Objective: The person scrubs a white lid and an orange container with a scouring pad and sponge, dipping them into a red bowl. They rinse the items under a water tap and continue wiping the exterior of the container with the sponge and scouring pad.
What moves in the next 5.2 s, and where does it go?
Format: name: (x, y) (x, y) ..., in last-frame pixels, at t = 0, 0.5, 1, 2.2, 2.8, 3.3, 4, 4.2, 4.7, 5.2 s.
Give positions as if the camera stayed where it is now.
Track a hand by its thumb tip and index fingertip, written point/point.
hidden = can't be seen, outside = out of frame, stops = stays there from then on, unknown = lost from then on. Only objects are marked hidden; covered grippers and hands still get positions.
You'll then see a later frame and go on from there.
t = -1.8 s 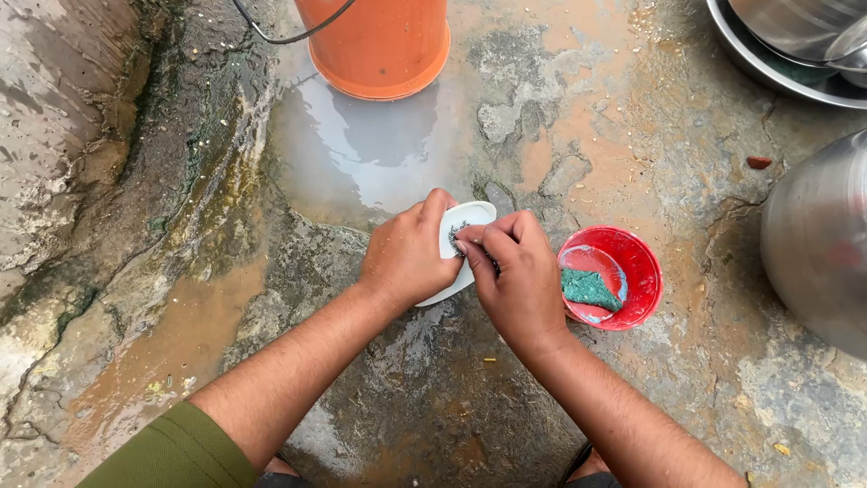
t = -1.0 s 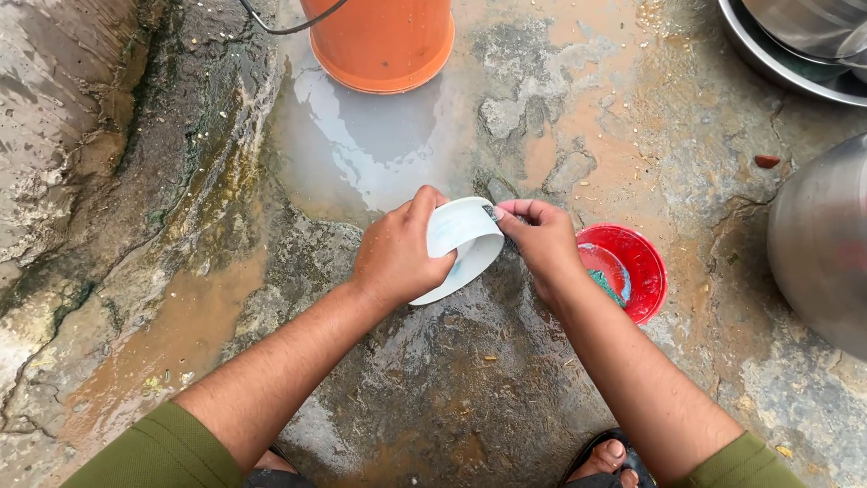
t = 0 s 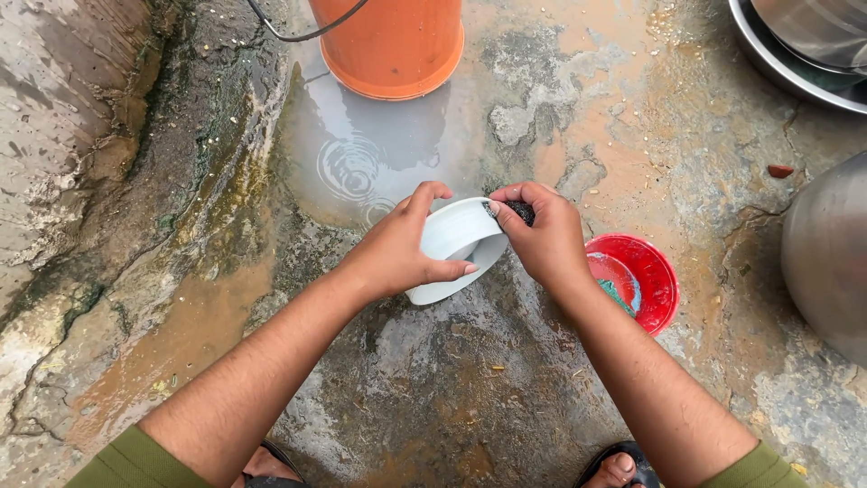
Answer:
white round plastic lid: (458, 247) (451, 251) (434, 266) (455, 254) (438, 262) (453, 246) stops
steel wool scouring pad: (513, 213) (498, 215) (455, 244) (501, 276) (493, 238) (493, 226) (506, 240) (512, 220) (496, 242) (472, 257)
left hand: (469, 272)/(445, 197) (453, 253)/(451, 210) (450, 248)/(456, 212) (448, 266)/(447, 221) (454, 303)/(432, 245) (459, 276)/(459, 220) (441, 275)/(461, 205) (448, 275)/(465, 205) (457, 285)/(474, 211) (461, 275)/(465, 207)
right hand: (493, 207)/(494, 201) (479, 211)/(509, 192) (440, 240)/(465, 217) (499, 252)/(514, 246) (472, 229)/(497, 215) (469, 225)/(485, 214) (497, 216)/(497, 214) (497, 211)/(501, 210) (467, 237)/(482, 229) (458, 250)/(474, 240)

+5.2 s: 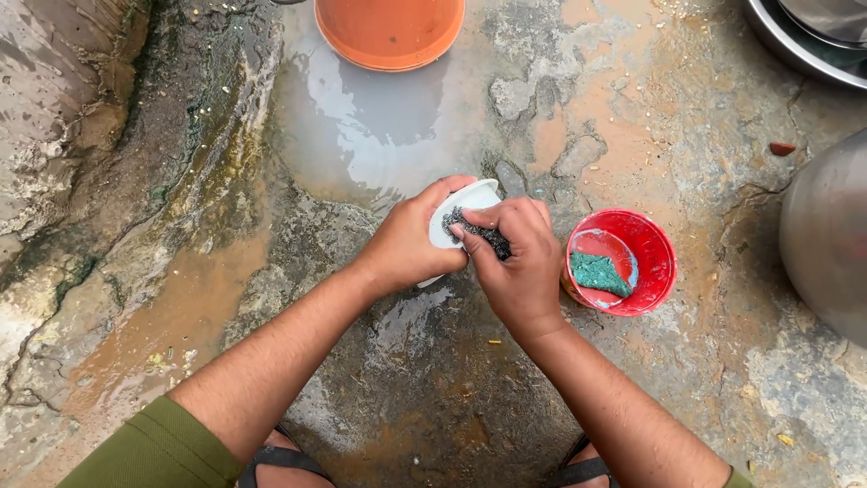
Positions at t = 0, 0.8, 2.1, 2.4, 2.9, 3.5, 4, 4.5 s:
white round plastic lid: (457, 225) (448, 231) (449, 205) (433, 206) (454, 201) (468, 206) (480, 207) (477, 199)
steel wool scouring pad: (478, 232) (497, 247) (500, 188) (480, 188) (513, 181) (506, 184) (514, 187) (498, 201)
left hand: (466, 251)/(472, 180) (438, 269)/(447, 194) (439, 252)/(447, 176) (430, 250)/(438, 176) (449, 245)/(454, 175) (471, 239)/(465, 171) (480, 243)/(478, 175) (486, 237)/(480, 173)
right hand: (464, 224)/(481, 215) (501, 214)/(500, 217) (490, 168)/(494, 167) (462, 181)/(471, 176) (490, 174)/(500, 167) (479, 176)/(482, 161) (491, 179)/(497, 173) (472, 200)/(480, 189)

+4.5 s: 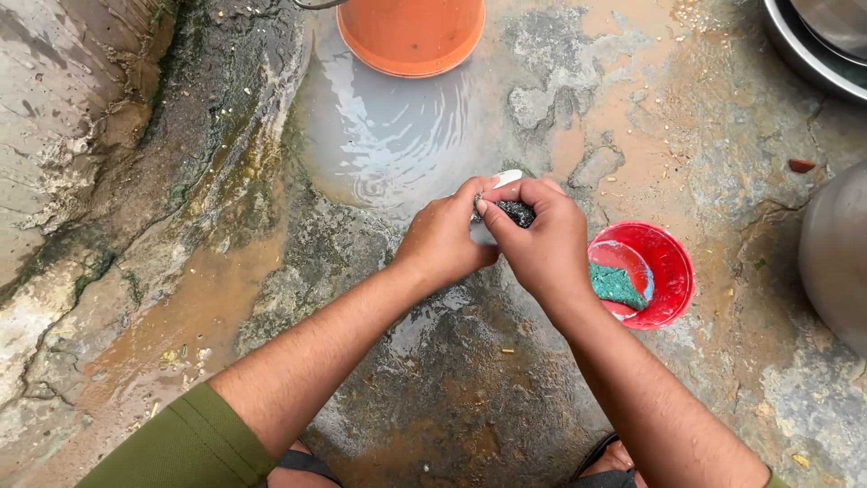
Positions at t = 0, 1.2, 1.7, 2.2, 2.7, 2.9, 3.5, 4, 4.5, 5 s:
white round plastic lid: (488, 210) (487, 208) (487, 207) (471, 207) (473, 216) (474, 205) (462, 209) (461, 212) (455, 225) (473, 231)
steel wool scouring pad: (509, 213) (511, 206) (524, 181) (521, 196) (524, 205) (509, 215) (501, 200) (505, 201) (504, 183) (521, 185)
left hand: (496, 247)/(491, 185) (494, 248)/(488, 175) (486, 248)/(481, 175) (469, 247)/(463, 173) (472, 277)/(453, 200) (482, 247)/(462, 180) (461, 258)/(459, 191) (458, 261)/(453, 189) (454, 281)/(445, 221) (469, 274)/(471, 207)
right hand: (484, 211)/(492, 200) (492, 194)/(496, 193) (505, 170)/(507, 169) (511, 182)/(510, 181) (520, 187)/(516, 183) (488, 206)/(490, 197) (479, 194)/(493, 184) (489, 197)/(498, 188) (496, 181)/(499, 177) (505, 181)/(516, 173)

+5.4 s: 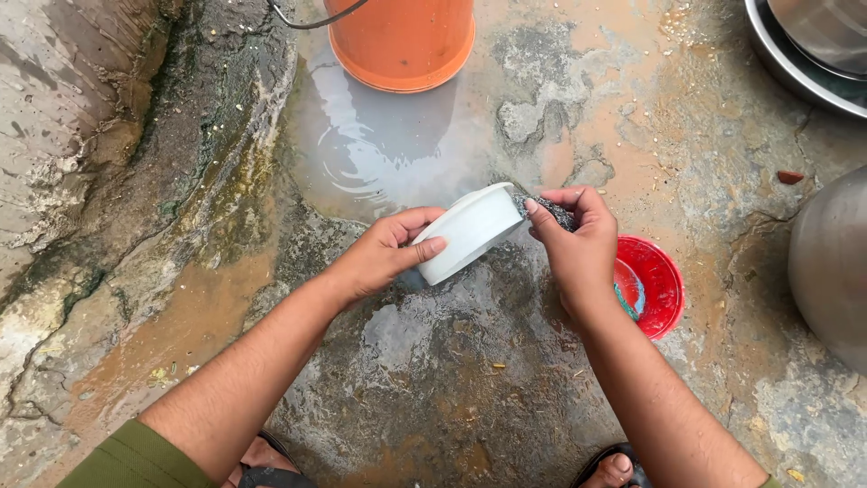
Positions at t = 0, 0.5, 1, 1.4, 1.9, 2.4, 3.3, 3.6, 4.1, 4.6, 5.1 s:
white round plastic lid: (467, 233) (453, 233) (460, 241) (460, 241) (460, 241) (460, 241) (464, 284) (465, 278) (466, 281) stops
steel wool scouring pad: (546, 211) (632, 265) (655, 279) hidden hidden hidden (624, 246) (500, 290) (486, 286) (506, 251) (475, 240)
red dish soap tub: (631, 287) (631, 287) (631, 287) (647, 290) (644, 258) (641, 266) stops
green sponge pad: (623, 301) (623, 301) (623, 301) (628, 295) (623, 252) (633, 279) stops
left hand: (445, 244)/(459, 221) (447, 303)/(461, 272) (462, 271)/(449, 209) (459, 267)/(456, 211) (462, 270)/(461, 215) (459, 271)/(460, 218) (424, 282)/(468, 250) (435, 255)/(435, 215) (445, 260)/(435, 219) (447, 266)/(440, 227) (448, 265)/(441, 226)
right hand: (532, 204)/(545, 198) (615, 266)/(627, 251) (648, 290)/(651, 273) (656, 298)/(652, 290) (639, 265)/(646, 252) (643, 279)/(626, 262) (621, 249)/(622, 235) (496, 293)/(505, 273) (483, 289)/(489, 265) (493, 260)/(503, 238) (468, 245)/(467, 232)

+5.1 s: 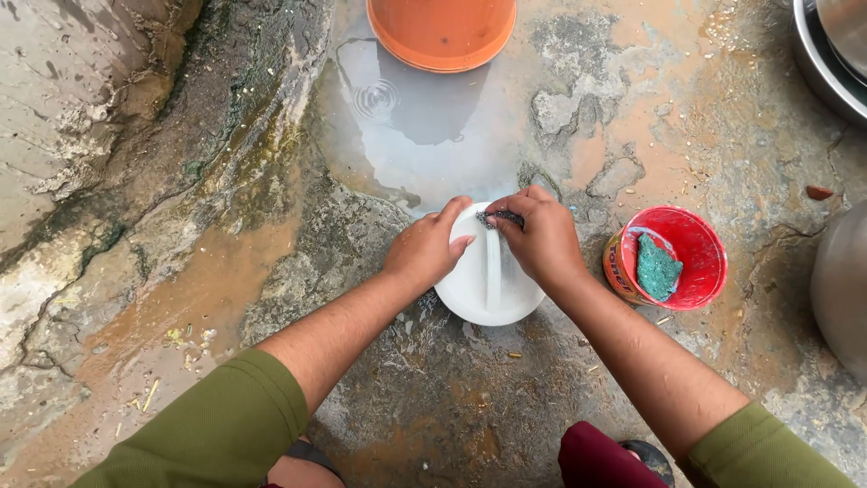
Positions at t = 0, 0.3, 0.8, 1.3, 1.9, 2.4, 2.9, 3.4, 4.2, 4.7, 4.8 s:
white round plastic lid: (490, 264) (488, 262) (485, 245) stops
steel wool scouring pad: (501, 218) (488, 290) (493, 278) (479, 182) (494, 302) (494, 223) (501, 258) (494, 213) (546, 267) (532, 308) (531, 305)
left hand: (470, 242)/(466, 203) (465, 238)/(458, 200) (460, 224)/(456, 185) (461, 223)/(453, 187) (458, 223)/(448, 184) (458, 227)/(447, 186) (455, 224)/(445, 190) (456, 224)/(450, 186) (455, 222)/(446, 184) stops
right hand: (494, 223)/(494, 210) (498, 294)/(492, 279) (495, 283)/(488, 271) (478, 183)/(480, 179) (506, 301)/(501, 289) (495, 230)/(499, 220) (503, 257)/(505, 245) (499, 213)/(493, 206) (529, 265)/(535, 254) (527, 293)/(530, 283) (533, 285)/(534, 275)

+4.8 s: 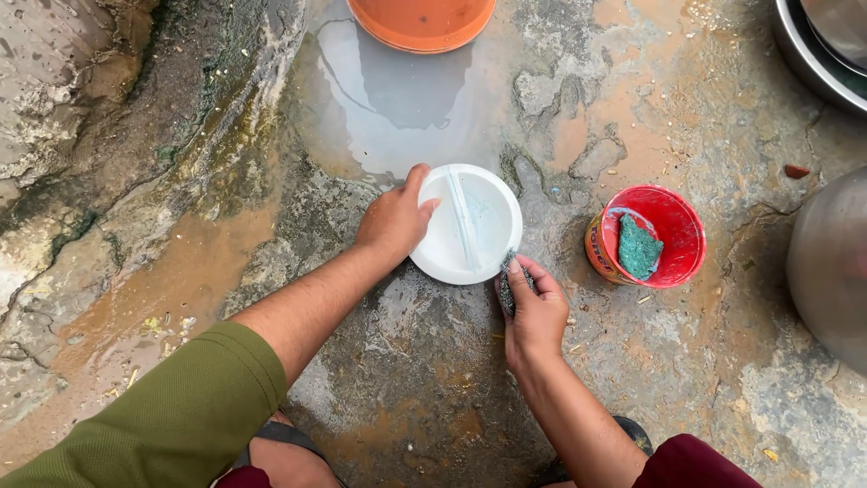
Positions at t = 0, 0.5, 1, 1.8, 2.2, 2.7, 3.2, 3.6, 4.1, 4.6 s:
white round plastic lid: (463, 224) (462, 226) (463, 226) (451, 239) (452, 240) (452, 240) (439, 248) (445, 240) stops
steel wool scouring pad: (512, 285) (522, 261) (527, 258) (519, 220) (517, 268) (502, 202) (513, 265) (522, 246) (502, 268) (494, 300)
left hand: (433, 202)/(422, 168) (434, 205)/(424, 168) (434, 205)/(425, 167) (445, 206)/(434, 178) (448, 206)/(437, 177) (450, 207)/(440, 176) (476, 240)/(501, 232) (439, 205)/(400, 182) (433, 206)/(432, 173) (433, 206)/(434, 173)
right hand: (514, 265)/(515, 255) (531, 240)/(532, 236) (524, 242)/(527, 237) (511, 213)/(510, 207) (515, 245)/(510, 240) (490, 197)/(492, 187) (498, 271)/(501, 259) (503, 248)/(510, 232) (486, 266)/(488, 255) (485, 285)/(490, 276)

